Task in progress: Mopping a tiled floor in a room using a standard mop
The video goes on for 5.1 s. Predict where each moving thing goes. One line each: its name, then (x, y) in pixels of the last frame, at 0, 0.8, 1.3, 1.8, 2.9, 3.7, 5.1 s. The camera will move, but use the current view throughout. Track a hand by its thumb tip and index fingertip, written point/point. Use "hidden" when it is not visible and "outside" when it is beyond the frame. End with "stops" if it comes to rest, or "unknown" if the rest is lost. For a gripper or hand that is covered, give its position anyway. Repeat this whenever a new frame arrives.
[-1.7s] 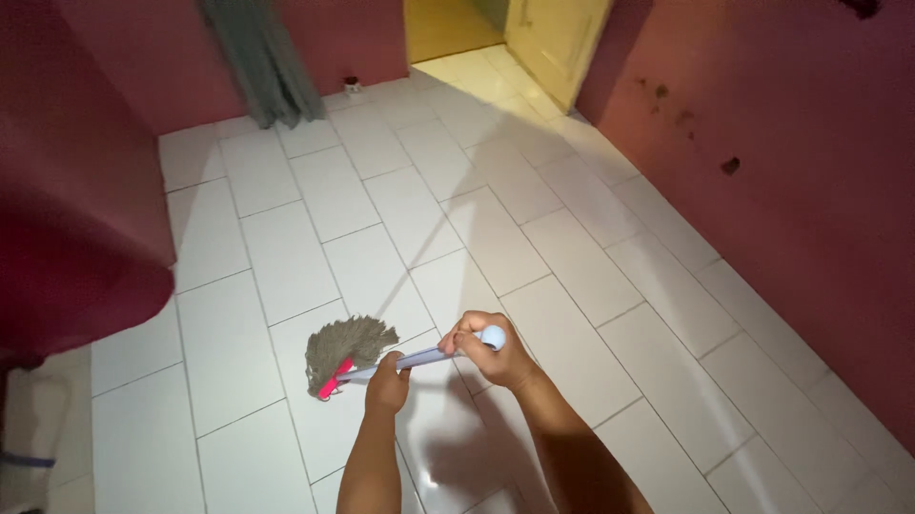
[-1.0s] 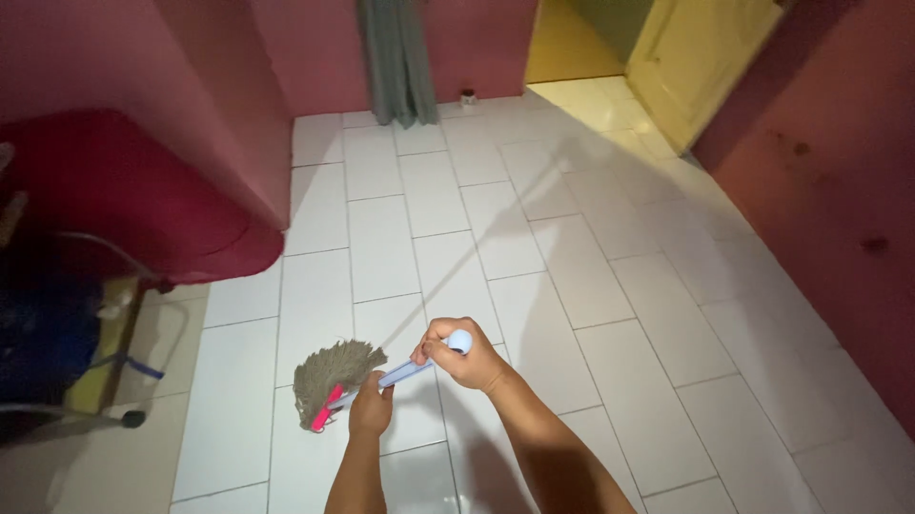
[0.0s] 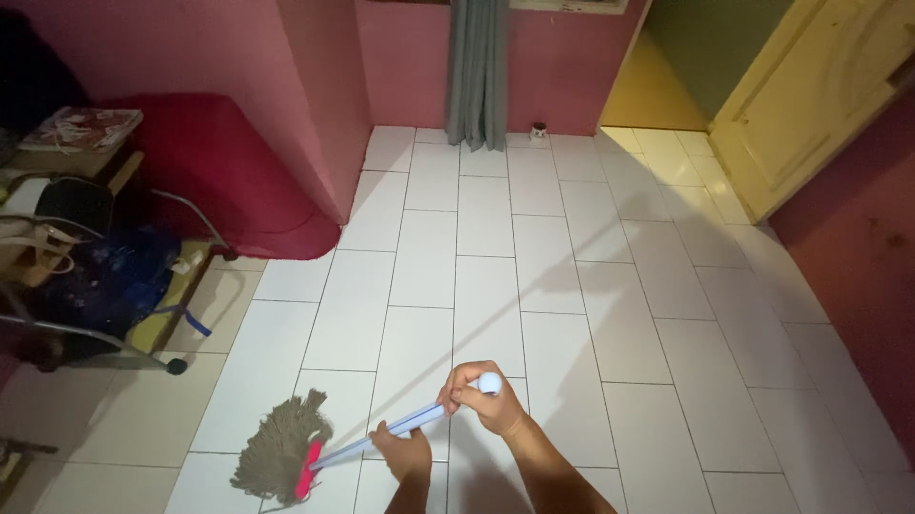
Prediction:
string mop with pink clamp and pale blue handle: (332, 458) (465, 361) (570, 379) (590, 386) (385, 331) (257, 372) (406, 293)
left hand: (410, 425)/(382, 421) (499, 400)/(489, 375) (595, 423)/(597, 400) (625, 451)/(629, 455) (454, 386)/(459, 380) (342, 388)/(346, 388) (441, 359)/(439, 328)
right hand: (449, 391)/(457, 407) (558, 408)/(568, 429) (686, 436)/(669, 449) (725, 506)/outside (508, 390)/(510, 401) (378, 361)/(378, 367) (468, 322)/(485, 331)

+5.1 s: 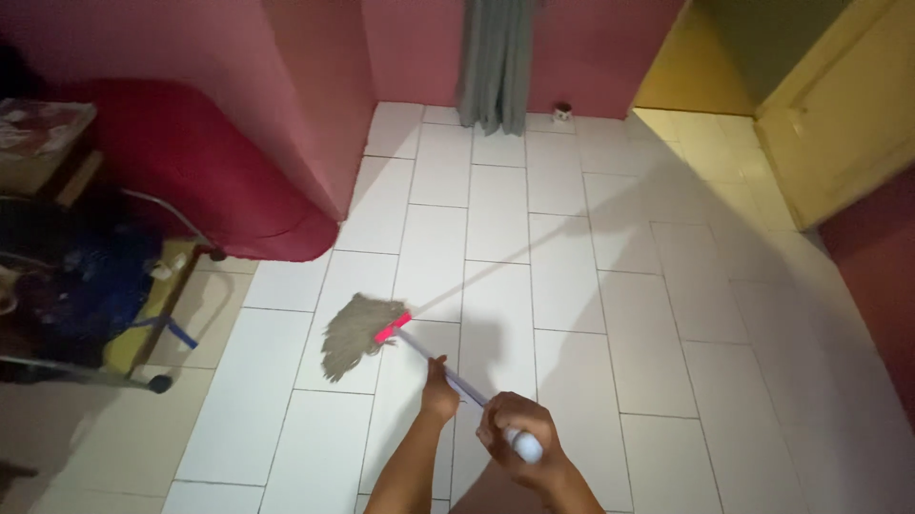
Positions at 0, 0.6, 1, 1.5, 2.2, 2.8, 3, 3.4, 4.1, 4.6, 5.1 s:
string mop with pink clamp and pale blue handle: (407, 338) (562, 342) (649, 382) (620, 369) (494, 294) (391, 279) (355, 284) (301, 302) (301, 320) (373, 278) (470, 253)
left hand: (446, 395)/(445, 358) (558, 401)/(573, 378) (649, 453)/(649, 431) (634, 456)/(636, 448) (527, 363)/(538, 357) (446, 338)/(453, 328) (414, 335)/(426, 326) (372, 332)/(378, 317) (368, 328)/(355, 320) (417, 303)/(403, 291) (496, 294)/(492, 280)
right hand: (480, 426)/(502, 441) (594, 456)/(595, 468) (710, 491)/(698, 512) outside (598, 410)/(591, 413) (500, 345)/(497, 351) (466, 332)/(461, 333) (407, 303)/(404, 306) (379, 291)/(399, 296) (438, 283)/(459, 286) (520, 272)/(538, 282)

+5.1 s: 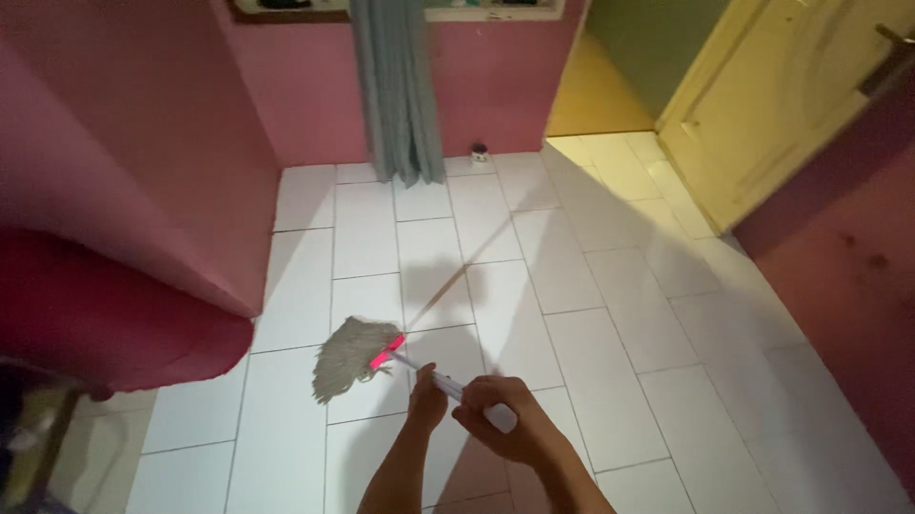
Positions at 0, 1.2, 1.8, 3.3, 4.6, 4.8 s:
string mop with pink clamp and pale blue handle: (402, 358) (548, 355) (464, 311) (285, 364) (451, 260) (490, 260)
left hand: (443, 378)/(436, 362) (590, 427)/(592, 417) (510, 375)/(517, 372) (377, 352)/(378, 357) (498, 319)/(478, 302) (521, 325)/(508, 305)
right hand: (457, 410)/(478, 420) (682, 457)/(694, 489) (574, 405)/(576, 423) (404, 294)/(396, 302) (507, 296)/(520, 309) (528, 305)/(536, 313)

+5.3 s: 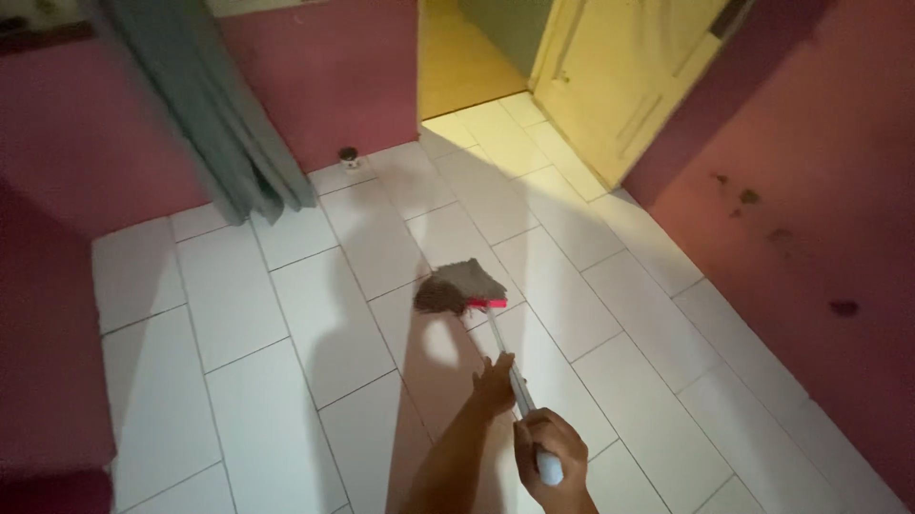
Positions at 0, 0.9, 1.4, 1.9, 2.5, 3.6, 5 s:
string mop with pink clamp and pale blue handle: (493, 323) (495, 338) (429, 317) (345, 318) (247, 340) (120, 444) (167, 379)
left hand: (523, 381)/(512, 355) (556, 400)/(562, 386) (489, 362)/(493, 357) (419, 355)/(429, 343) (336, 372)/(349, 355) (270, 393)/(273, 394) (243, 373)/(261, 356)
right hand: (517, 427)/(522, 447) (641, 452)/(640, 470) (542, 409)/(545, 420) (456, 399)/(462, 411) (365, 384)/(364, 397) (264, 381)/(263, 391) (243, 362)/(258, 362)

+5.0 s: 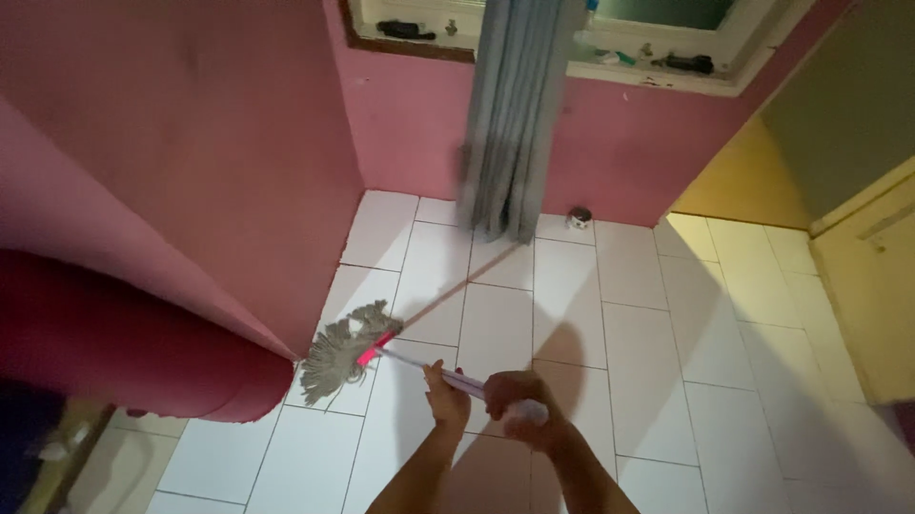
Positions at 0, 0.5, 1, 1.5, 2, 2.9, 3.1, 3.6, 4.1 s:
string mop with pink clamp and pale blue handle: (393, 356) (473, 322) (583, 341) (674, 387) (670, 422) (528, 369) (497, 357) (435, 346) (375, 349)
left hand: (423, 368)/(439, 360) (503, 376)/(497, 353) (584, 394)/(590, 386) (663, 451)/(668, 443) outside/(704, 510) (576, 409)/(581, 409) (541, 393)/(547, 389) (486, 356)/(484, 355) (429, 328)/(435, 324)
right hand: (500, 427)/(497, 422) (522, 415)/(529, 429) (622, 436)/(624, 458) (721, 482)/(698, 492) outside (684, 450)/(686, 465) (627, 426)/(624, 438) (523, 357)/(519, 368) (432, 300)/(431, 306)

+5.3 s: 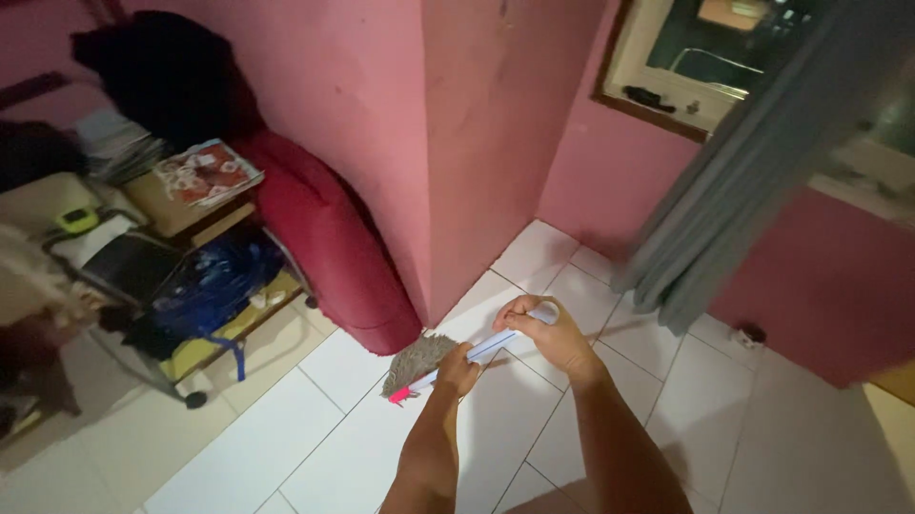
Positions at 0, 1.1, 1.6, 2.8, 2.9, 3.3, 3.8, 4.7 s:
string mop with pink clamp and pale blue handle: (417, 385) (378, 424) (359, 416) outside outside outside (244, 467) (390, 403)
left hand: (478, 360)/(476, 351) (431, 400)/(431, 387) (418, 393)/(425, 381) (274, 483)/(279, 461) (268, 494)/(272, 478) (279, 495)/(269, 501) (342, 440)/(329, 434) (484, 374)/(470, 373)
right hand: (498, 319)/(508, 330) (464, 396)/(478, 403) (446, 375)/(462, 384) (278, 444)/(289, 447) (276, 457)/(285, 458) (285, 490)/(288, 491) (354, 483)/(366, 478) (531, 332)/(527, 344)

